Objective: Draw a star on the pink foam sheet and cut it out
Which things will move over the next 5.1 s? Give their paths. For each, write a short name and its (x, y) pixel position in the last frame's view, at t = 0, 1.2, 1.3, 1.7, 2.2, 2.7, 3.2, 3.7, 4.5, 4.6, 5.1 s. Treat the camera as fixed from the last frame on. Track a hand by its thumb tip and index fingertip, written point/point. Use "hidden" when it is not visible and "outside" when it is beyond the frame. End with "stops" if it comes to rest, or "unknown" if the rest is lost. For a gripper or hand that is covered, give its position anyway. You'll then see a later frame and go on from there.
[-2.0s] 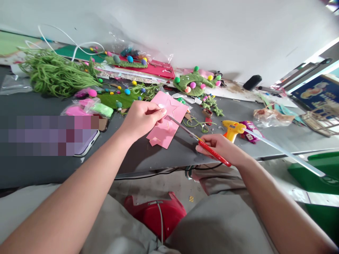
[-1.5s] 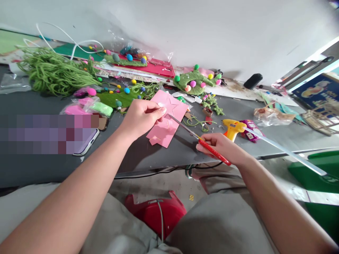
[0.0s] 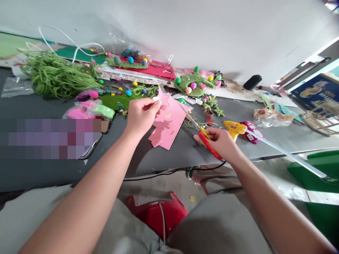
red and yellow handled scissors: (200, 131) (175, 111) (175, 111) (175, 111) (175, 111) (175, 111) (175, 111) (176, 110) (186, 79) (187, 80) (192, 84)
pink foam star: (163, 99) (174, 86) (172, 85) (168, 82) (170, 86) (169, 85) (166, 83) (164, 80) (167, 89) (168, 91) (168, 88)
left hand: (162, 103)/(162, 112) (174, 89)/(175, 98) (171, 88)/(172, 96) (169, 86)/(170, 96) (170, 89)/(171, 98) (169, 89)/(169, 98) (166, 85)/(166, 94) (163, 83)/(164, 92) (168, 92)/(165, 101) (168, 94)/(166, 101) (167, 85)/(166, 86)
right hand: (193, 139)/(205, 142) (173, 92)/(174, 101) (173, 93)/(174, 100) (177, 99)/(175, 99) (176, 102)/(172, 98) (176, 99)/(173, 103) (176, 104)/(175, 107) (183, 120)/(184, 117) (169, 86)/(177, 92) (170, 89)/(177, 91) (171, 87)/(178, 89)

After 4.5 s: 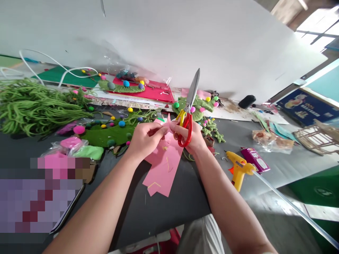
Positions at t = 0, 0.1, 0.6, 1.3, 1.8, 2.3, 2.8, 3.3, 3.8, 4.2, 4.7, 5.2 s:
red and yellow handled scissors: (188, 112) (189, 114) (195, 118) (190, 119) (193, 118) (196, 118) (194, 118) (177, 118) (166, 128) stops
pink foam star: (167, 126) (168, 128) (168, 125) (167, 128) (168, 127) (169, 123) (167, 124) (147, 109) (134, 101) (144, 106) (148, 109) (150, 109)
left hand: (168, 129)/(165, 139) (168, 130)/(165, 138) (168, 123)/(166, 121) (167, 125)/(166, 121) (165, 124)/(165, 120) (169, 129)/(167, 132) (165, 125)/(165, 131) (150, 111)/(149, 116) (138, 103)/(137, 109) (147, 109)/(145, 113) (153, 112)/(151, 117) (153, 112)/(151, 116)
right hand: (170, 124)/(178, 126) (170, 127)/(178, 127) (172, 124)/(179, 124) (170, 127)/(175, 127) (172, 126)/(179, 126) (173, 125)/(181, 125) (171, 128)/(178, 126) (164, 129)/(171, 132) (157, 138)/(168, 144) (156, 137)/(168, 143) (158, 133)/(168, 141) (157, 134)/(169, 142)

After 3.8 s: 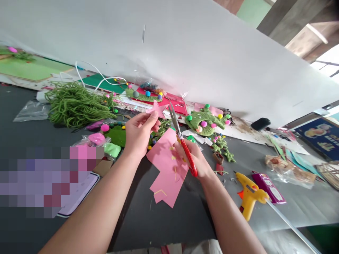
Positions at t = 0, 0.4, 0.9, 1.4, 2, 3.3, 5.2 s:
red and yellow handled scissors: (180, 138) (181, 138) (182, 137) (182, 136) (196, 131) (196, 134) hidden
pink foam star: (158, 110) (165, 115) (168, 119) (169, 119) (181, 132) (170, 124) (174, 127)
left hand: (161, 113)/(158, 117) (167, 118)/(164, 122) (172, 122)/(168, 126) (172, 121)/(169, 125) (182, 134)/(179, 139) (174, 126)/(174, 129) (177, 130)/(176, 136)
right hand: (172, 145)/(180, 153) (171, 144)/(180, 152) (174, 142)/(180, 151) (172, 142)/(181, 152) (191, 131)/(188, 142) (187, 137)/(192, 147) unknown

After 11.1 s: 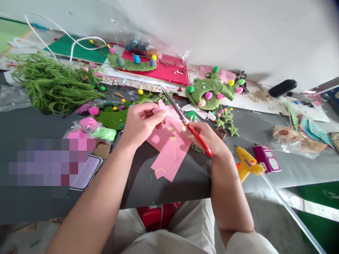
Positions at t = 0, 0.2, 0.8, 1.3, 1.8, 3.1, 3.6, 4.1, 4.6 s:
red and yellow handled scissors: (185, 123) (190, 118) (204, 111) (215, 111) (205, 111) (200, 111) (193, 128) stops
pink foam star: (164, 109) (165, 110) (176, 127) (178, 117) (178, 128) (165, 102) (148, 95) (157, 100) (159, 100)
left hand: (167, 114)/(166, 121) (168, 114)/(169, 120) (177, 132)/(178, 135) (183, 123)/(180, 128) (179, 132)/(176, 138) (164, 106)/(164, 112) (146, 99)/(147, 105) (155, 104)/(156, 110) (157, 104)/(158, 110)
right hand: (177, 132)/(194, 138) (180, 127)/(196, 136) (180, 127)/(189, 126) (183, 120)/(197, 120) (178, 127)/(189, 123) (183, 120)/(192, 127) (186, 140)/(200, 140) (184, 141)/(202, 141) (183, 140)/(202, 142)

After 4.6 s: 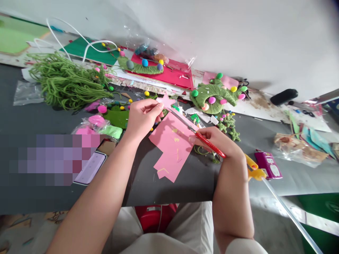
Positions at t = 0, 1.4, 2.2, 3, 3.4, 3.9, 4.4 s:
red and yellow handled scissors: (196, 132) (195, 132) (195, 131) (196, 131) (196, 131) (193, 128) (178, 127)
pink foam star: (166, 102) (166, 102) (166, 101) (166, 101) (166, 100) (153, 90) (144, 89)
left hand: (164, 106)/(164, 111) (163, 106)/(165, 112) (163, 106)/(165, 110) (165, 105)/(165, 111) (165, 105)/(165, 111) (155, 95)/(155, 100) (150, 93)/(150, 99)
right hand: (187, 142)/(205, 144) (188, 141)/(204, 144) (188, 141)/(205, 144) (189, 144)/(207, 143) (189, 145)/(208, 142) (185, 142)/(198, 141) (166, 139)/(185, 138)

